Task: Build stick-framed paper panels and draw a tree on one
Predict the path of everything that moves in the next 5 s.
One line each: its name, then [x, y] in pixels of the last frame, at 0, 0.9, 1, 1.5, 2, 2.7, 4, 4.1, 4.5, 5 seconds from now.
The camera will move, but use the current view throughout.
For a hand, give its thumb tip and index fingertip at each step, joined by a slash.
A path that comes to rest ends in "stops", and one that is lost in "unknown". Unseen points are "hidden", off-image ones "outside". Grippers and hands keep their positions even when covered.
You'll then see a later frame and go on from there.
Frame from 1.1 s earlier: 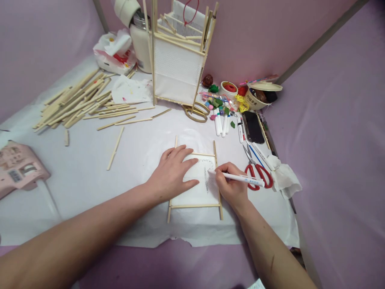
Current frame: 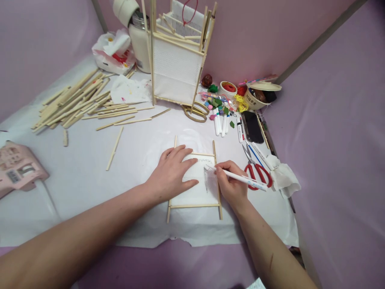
white marker pen: [236, 177] [225, 168] [225, 168] [223, 167] [222, 168] stops
left hand: [195, 180]/[196, 162] [194, 177]/[196, 151] [194, 177]/[196, 151] [193, 177]/[196, 151] [193, 177]/[196, 151] [193, 178]/[195, 152] [194, 178]/[195, 159] stops
right hand: [218, 168]/[216, 170] [213, 165]/[213, 167] [213, 164]/[213, 167] [211, 164]/[211, 167] [211, 165]/[210, 168] [209, 166]/[209, 169] stops

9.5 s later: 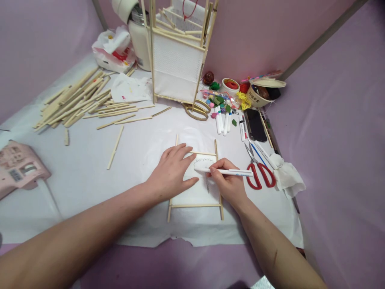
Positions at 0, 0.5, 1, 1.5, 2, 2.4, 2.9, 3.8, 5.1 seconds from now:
white marker pen: [224, 171] [227, 171] [227, 171] [227, 171] [229, 170] [232, 170] [232, 170] [237, 168] [228, 168]
right hand: [212, 168]/[212, 173] [213, 169]/[214, 173] [215, 170]/[216, 174] [215, 168]/[215, 173] [217, 169]/[218, 174] [219, 167]/[220, 173] [219, 168]/[221, 173] [225, 167]/[225, 172] [215, 164]/[212, 166]

